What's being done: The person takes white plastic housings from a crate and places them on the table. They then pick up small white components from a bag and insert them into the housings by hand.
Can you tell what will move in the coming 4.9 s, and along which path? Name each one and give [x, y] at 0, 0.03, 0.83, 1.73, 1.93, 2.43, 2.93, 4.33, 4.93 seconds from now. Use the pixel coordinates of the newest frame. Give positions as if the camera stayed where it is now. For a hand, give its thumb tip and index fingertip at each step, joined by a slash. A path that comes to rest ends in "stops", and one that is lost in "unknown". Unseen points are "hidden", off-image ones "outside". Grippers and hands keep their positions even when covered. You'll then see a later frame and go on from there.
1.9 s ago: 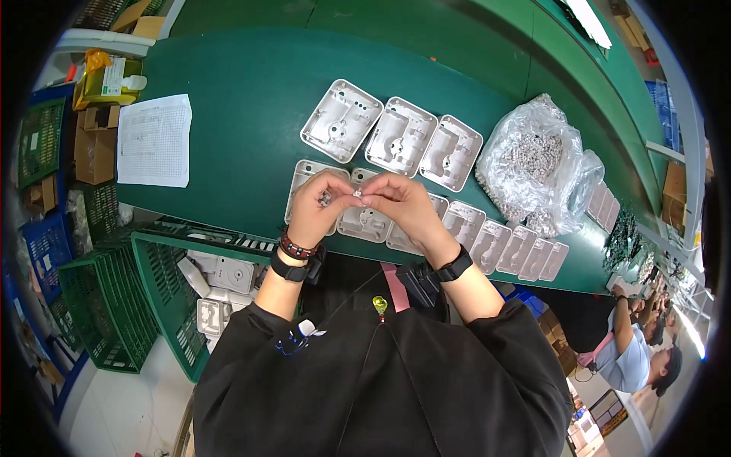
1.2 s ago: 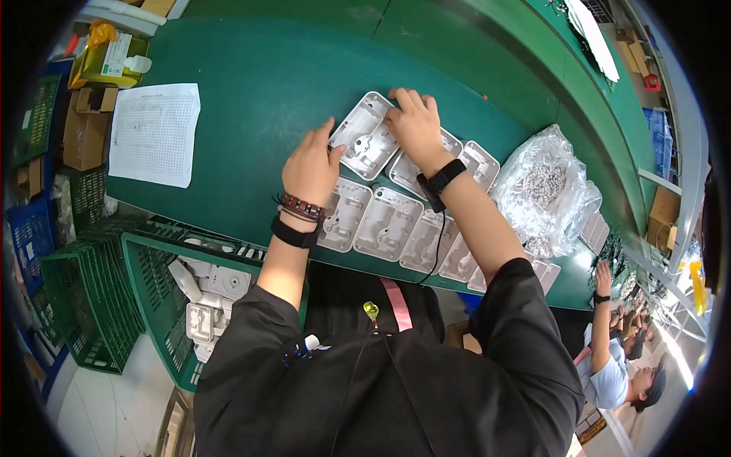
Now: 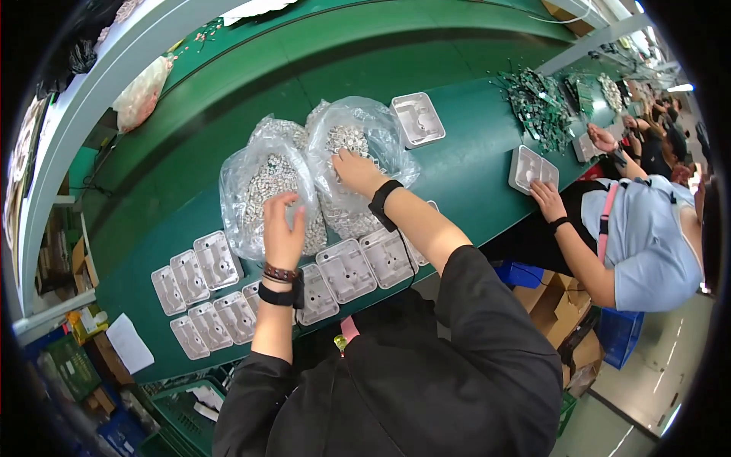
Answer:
handful of small white components: hidden hidden hidden [429, 255] [425, 253] hidden hidden hidden [377, 273]
small white plastic component: hidden hidden hidden hidden hidden [445, 253] [425, 241] hidden hidden
left hand: [293, 206]/[289, 195] [299, 210]/[294, 199] [388, 254]/[411, 251] [417, 227]/[428, 233] [415, 223]/[426, 228] [437, 250]/[442, 263] [419, 261]/[422, 261] [403, 244]/[407, 244] [368, 252]/[385, 256]
right hand: [343, 169]/[340, 162] [342, 170]/[339, 164] [395, 304]/[393, 294] [428, 255]/[418, 236] [433, 248]/[432, 224] [437, 256]/[433, 238] [431, 244]/[431, 238] [402, 260]/[397, 246] [388, 261]/[382, 252]

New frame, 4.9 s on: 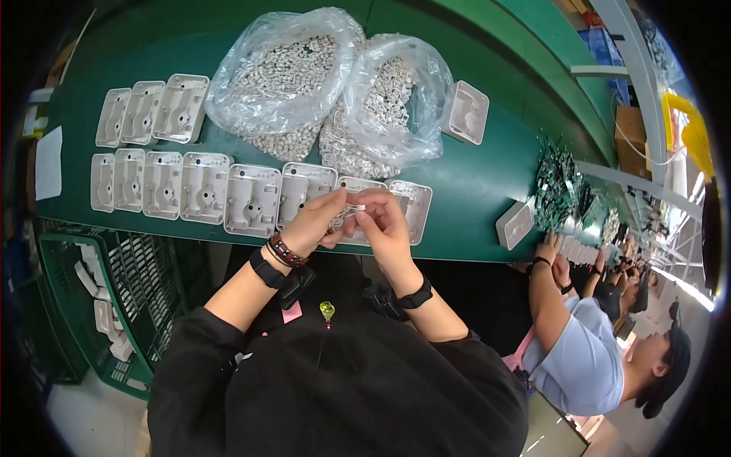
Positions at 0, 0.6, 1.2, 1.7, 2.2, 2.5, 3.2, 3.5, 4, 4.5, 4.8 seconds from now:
handful of small white components: [339, 218] hidden hidden hidden [317, 218] hidden hidden hidden hidden hidden hidden
small white plastic component: [360, 208] [351, 240] hidden hidden hidden hidden hidden hidden hidden hidden hidden
left hand: [345, 190]/[358, 206] [343, 229]/[341, 249] [335, 218]/[339, 219] [335, 220]/[338, 218] [315, 195]/[324, 210] [312, 198]/[318, 215] [303, 219]/[305, 235] [280, 200]/[289, 208] [284, 206]/[295, 199] [257, 197]/[275, 203] [256, 203]/[270, 206]
right hand: [360, 213]/[360, 199] [349, 243]/[354, 240] [358, 190]/[354, 188] [355, 189]/[354, 186] [344, 208]/[336, 197] [312, 227]/[316, 207] [312, 228]/[311, 224] [310, 184]/[308, 179] [311, 175]/[309, 173] [271, 220]/[264, 208] [269, 214]/[264, 201]

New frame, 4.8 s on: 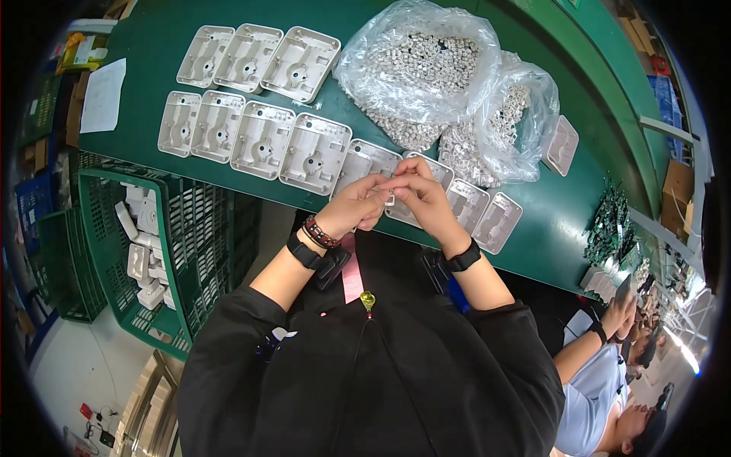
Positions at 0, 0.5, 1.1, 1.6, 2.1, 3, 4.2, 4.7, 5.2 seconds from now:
left hand: [384, 185]/[393, 191] [376, 173]/[376, 185] [352, 176]/[355, 166] [351, 174]/[352, 167] unknown
right hand: [390, 198]/[389, 184] [384, 180]/[383, 171] [375, 156]/[372, 152] [377, 155]/[369, 153] [372, 154]/[360, 150] [307, 174]/[305, 159] [319, 179]/[318, 163] [312, 170]/[312, 163] [325, 130]/[321, 125]

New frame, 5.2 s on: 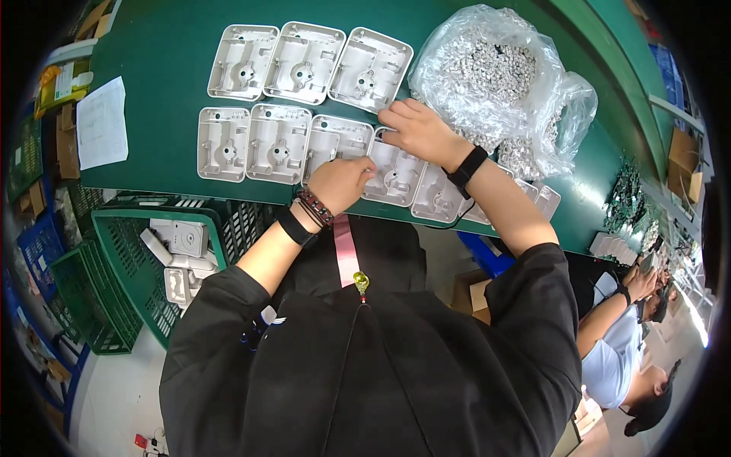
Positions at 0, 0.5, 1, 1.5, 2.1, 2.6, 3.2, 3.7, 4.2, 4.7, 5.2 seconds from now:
left hand: [372, 174]/[371, 169] [374, 168]/[373, 166] [346, 151]/[340, 153] [337, 148]/[338, 150] [332, 158]/[336, 160] [326, 154]/[329, 158] [321, 154]/[331, 150] [301, 134]/[323, 143] [315, 143]/[333, 153] stops
right hand: [398, 141]/[393, 136] [405, 141]/[400, 138] [390, 152]/[394, 144] [392, 154]/[399, 142] [338, 167]/[341, 151] [348, 146]/[347, 140] [341, 130]/[337, 127] [351, 127]/[340, 123] [338, 128]/[333, 124] [337, 127]/[333, 124] [358, 132]/[348, 124]

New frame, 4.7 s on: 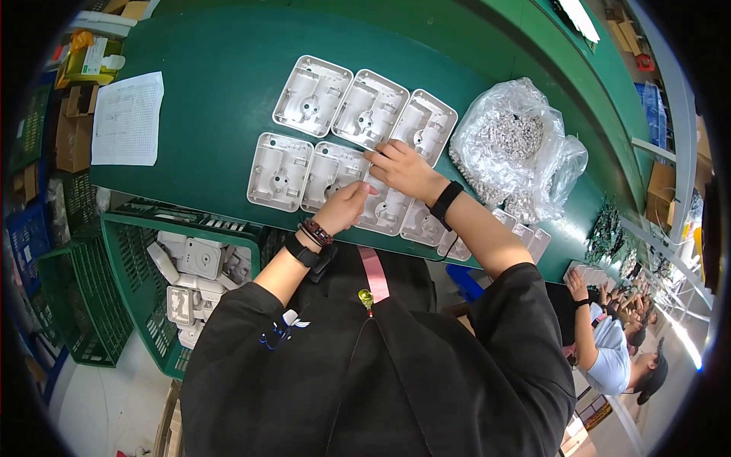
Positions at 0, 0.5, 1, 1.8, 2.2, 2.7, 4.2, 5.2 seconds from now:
left hand: [366, 184]/[375, 196] [366, 187]/[374, 197] [359, 177]/[374, 194] [334, 164]/[366, 188] [344, 183]/[347, 205] [318, 176]/[304, 168] [274, 146]/[290, 149] [266, 161]/[263, 155]
right hand: [384, 173]/[380, 169] [404, 180]/[395, 172] [395, 181]/[392, 176] [354, 207]/[353, 193] [353, 203]/[355, 194] [340, 154]/[336, 152] [298, 181]/[297, 172] [289, 145]/[282, 145]

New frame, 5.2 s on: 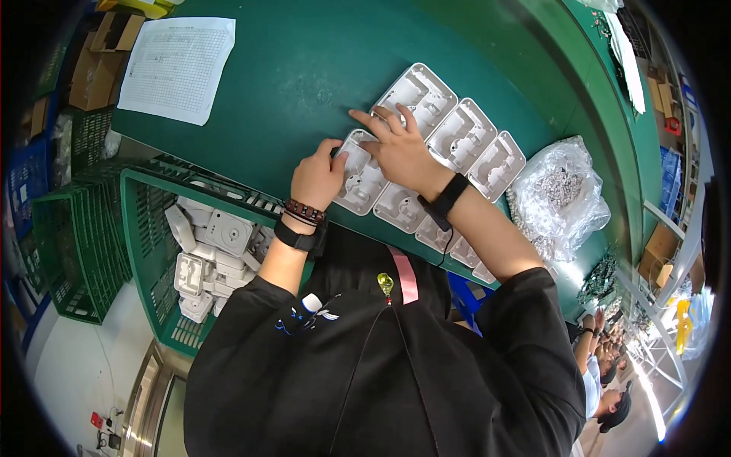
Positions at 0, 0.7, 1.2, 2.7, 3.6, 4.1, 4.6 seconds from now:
left hand: [344, 153]/[339, 145] [362, 160]/[356, 146] [394, 139]/[393, 148] [481, 156]/[465, 148] [478, 125]/[480, 141] [469, 125]/[479, 147] [466, 135]/[470, 150]
right hand: [378, 147]/[370, 143] [424, 182]/[423, 172] [441, 210]/[443, 199] [520, 154]/[521, 150] [504, 155]/[506, 141] [481, 167]/[487, 157] [481, 156]/[488, 143]

